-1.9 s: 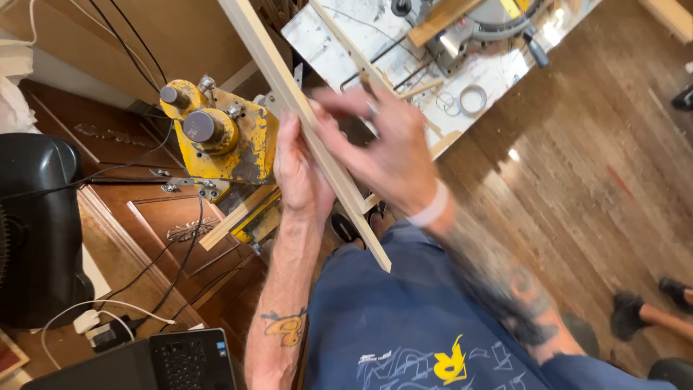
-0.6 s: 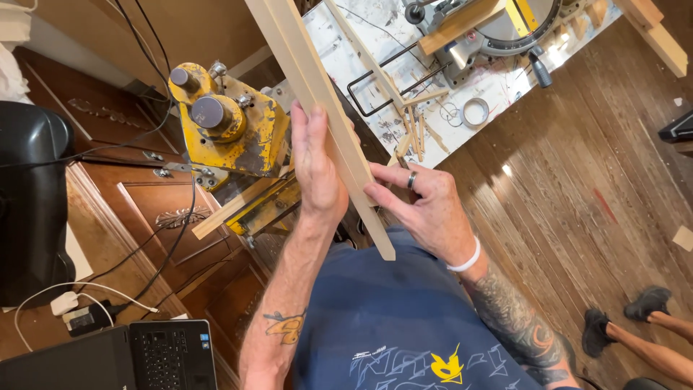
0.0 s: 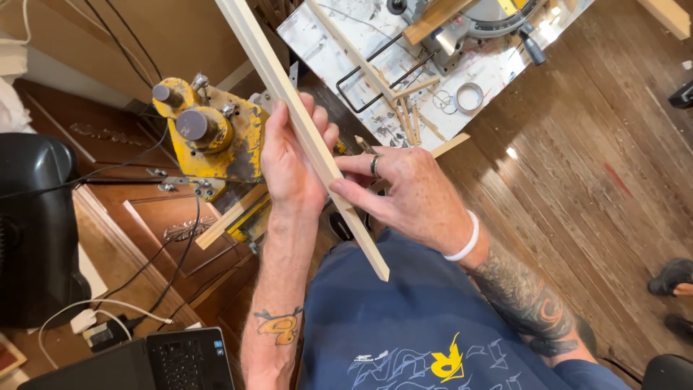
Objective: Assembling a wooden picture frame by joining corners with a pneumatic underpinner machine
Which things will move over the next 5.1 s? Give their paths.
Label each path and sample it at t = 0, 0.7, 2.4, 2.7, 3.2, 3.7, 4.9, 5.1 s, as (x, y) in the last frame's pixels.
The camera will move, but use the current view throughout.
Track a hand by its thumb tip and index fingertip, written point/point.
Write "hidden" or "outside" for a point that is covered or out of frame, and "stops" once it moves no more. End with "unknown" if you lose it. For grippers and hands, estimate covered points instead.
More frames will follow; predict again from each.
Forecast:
larger L-shaped wooden frame half: (296, 125) (301, 114) (328, 148) (326, 123) (310, 108) (272, 106) (257, 109) (263, 110)
smaller L-shaped wooden frame half: (309, 125) (325, 120) (348, 150) (342, 117) (322, 100) (286, 125) (272, 124) (278, 125)
pencil with red end: (366, 148) (424, 108) (419, 152) (392, 90) (360, 55) (466, 101) (387, 208) (386, 209)
left hand: (282, 102)/(291, 109) (337, 171)/(355, 134) (362, 201)/(372, 156) (352, 176)/(352, 123) (371, 176)/(341, 121) (327, 154)/(308, 147) (308, 144)/(284, 130) (314, 148)/(289, 134)
right hand: (336, 182)/(329, 164) (335, 153)/(351, 99) (331, 169)/(352, 146) (317, 111)/(335, 93) (295, 77)/(304, 49) (400, 105)/(405, 84) (354, 217)/(352, 200) (351, 211)/(353, 206)

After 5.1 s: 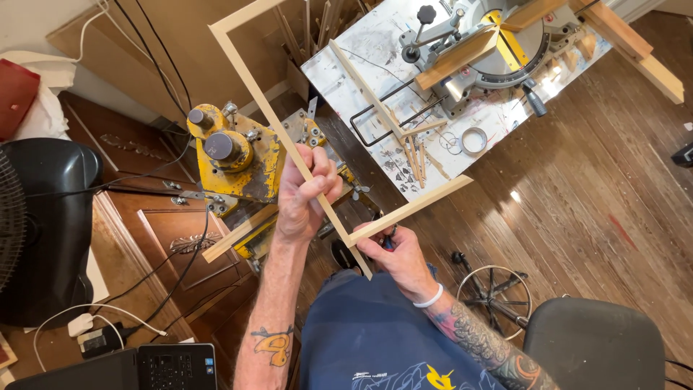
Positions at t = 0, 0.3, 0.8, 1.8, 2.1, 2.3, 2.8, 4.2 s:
larger L-shaped wooden frame half: (284, 141) (296, 142) (291, 148) (282, 160) (330, 178) (341, 187) (342, 190) (340, 195)
smaller L-shaped wooden frame half: (295, 154) (307, 155) (300, 160) (290, 177) (331, 194) (341, 198) (341, 201) (340, 206)
pencil with red end: (388, 239) (385, 239) (395, 244) (507, 198) (481, 170) (461, 148) (396, 77) (362, 74)
left hand: (326, 177)/(304, 163) (342, 190)/(320, 177) (339, 195)/(315, 183) (320, 203)/(298, 192) (347, 230)/(333, 215) (349, 241)/(341, 224) (347, 236)/(350, 192) (340, 240)/(331, 187)
right hand: (354, 238)/(357, 234) (361, 241)/(360, 233) (367, 244)/(366, 232) (466, 193)/(466, 184) (425, 112)/(429, 76) (369, 87)/(350, 78) (364, 101)/(345, 108) (360, 125)/(346, 111)

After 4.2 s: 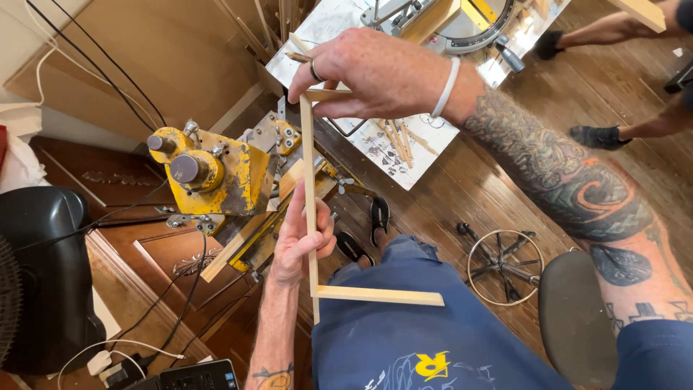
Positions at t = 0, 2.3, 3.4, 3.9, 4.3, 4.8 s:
larger L-shaped wooden frame half: (310, 190) (314, 174) (314, 171) (334, 185) (335, 177) (335, 165)
smaller L-shaped wooden frame half: (312, 200) (313, 183) (316, 181) (359, 183) (358, 177) (357, 165)
pencil with red end: (301, 58) hidden hidden (442, 70) (443, 77) (432, 73)
left hand: (322, 234)/(303, 182) (318, 201)/(310, 158) (322, 214)/(308, 169) (346, 252)/(331, 224) (351, 251)/(335, 222) (349, 243)/(326, 208)

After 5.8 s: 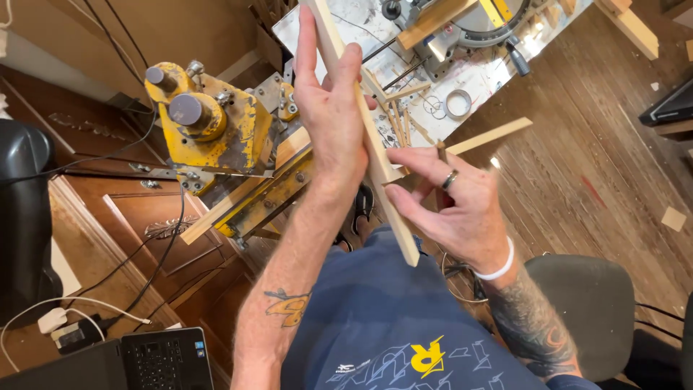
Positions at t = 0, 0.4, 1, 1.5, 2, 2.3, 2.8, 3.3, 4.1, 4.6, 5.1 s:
larger L-shaped wooden frame half: (349, 92) (338, 70) (342, 68) (348, 94) (351, 92) (348, 95) (349, 97) (346, 96) (346, 96) (342, 94) (342, 93)
smaller L-shaped wooden frame half: (365, 108) (351, 70) (354, 68) (357, 94) (360, 92) (358, 96) (360, 98) (356, 96) (355, 96) (351, 94) (350, 93)
pencil with red end: (443, 160) (434, 151) (436, 152) (480, 192) hidden hidden hidden hidden hidden hidden hidden
left hand: (355, 51)/(305, 12) (362, 42)/(312, 2) (365, 43)/(320, 0) (351, 44)/(300, 4) (350, 40)/outside (347, 43)/(296, 4) (348, 43)/(300, 7) (346, 38)/(300, 3) (339, 35)/(294, 4) (337, 34)/(291, 1) (337, 34)/outside
right hand: (390, 188)/(392, 153) (395, 184)/(388, 142) (396, 185)/(390, 151) (420, 191)/(426, 184) (411, 177)/(396, 164) (419, 165)/(397, 167) (419, 163)/(392, 166) (415, 158)/(388, 162) (412, 156)/(384, 162) (411, 159)/(381, 164) (412, 162)/(382, 164)

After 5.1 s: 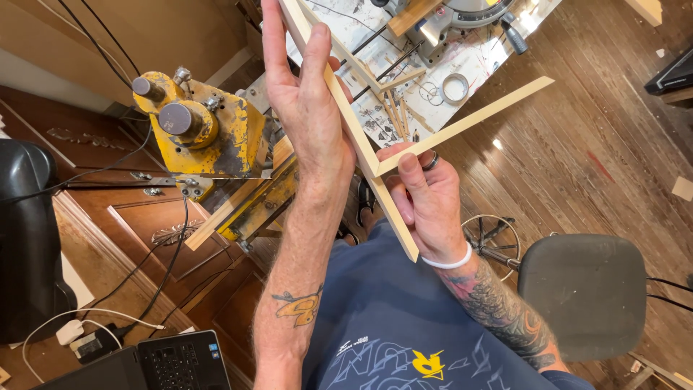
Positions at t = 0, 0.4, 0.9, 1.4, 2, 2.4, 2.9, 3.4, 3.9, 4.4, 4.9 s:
larger L-shaped wooden frame half: (330, 92) (283, 14) (279, 44) (289, 74) (354, 49) (305, 60) (293, 113) (284, 112) (298, 121) (303, 113) (252, 190)
smaller L-shaped wooden frame half: (339, 92) (326, 42) (320, 74) (439, 87) (415, 69) (441, 135) (390, 141) (393, 156) (381, 137) (372, 125) (372, 125)
left hand: (320, 33)/outside (348, 79)/(288, 22) (347, 119)/(289, 68) (312, 84)/(264, 55) (364, 53)/(326, 26) (326, 71)/(287, 52) (310, 114)/(275, 104) (310, 122)/(270, 114) (313, 124)/(279, 113) (315, 121)/(288, 104) (266, 188)/(222, 190)
right hand: (408, 159)/(378, 162) (401, 182)/(381, 179) (388, 191)/(373, 188) (453, 173)/(446, 165) (462, 138)/(453, 132) (469, 146)/(466, 148) (430, 159)/(426, 160) (436, 176)/(434, 177) (416, 146)/(415, 148) (424, 150)/(422, 152) (428, 110)/(425, 112)

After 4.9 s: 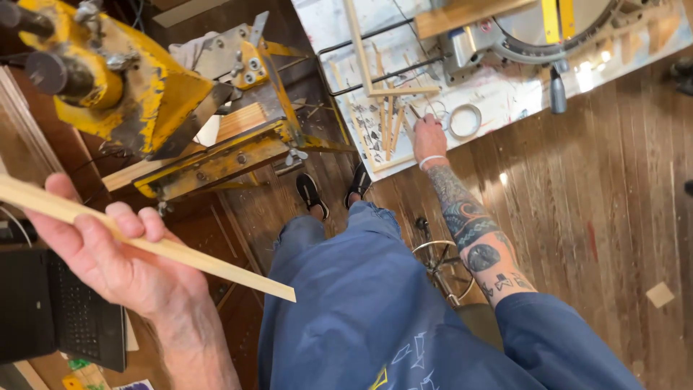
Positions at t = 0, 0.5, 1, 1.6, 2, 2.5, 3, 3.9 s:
larger L-shaped wooden frame half: (70, 212) (108, 252) (83, 239) (139, 244) (159, 245) (173, 237) (167, 244) (154, 268)
left hand: (85, 219)/(26, 202) (94, 248)/(70, 248) (102, 229)/(105, 222) (133, 238)/(131, 232) (156, 238)/(149, 235) (170, 229)/(162, 227) (168, 237)/(159, 233) (157, 261)/(149, 254)
right hand: (420, 133)/(418, 132) (264, 252)/(256, 229) (233, 224)/(231, 214) (403, 132)/(407, 130) (432, 132)/(433, 126) (415, 173)/(411, 168) (429, 151)/(424, 147) (467, 119)/(473, 104)

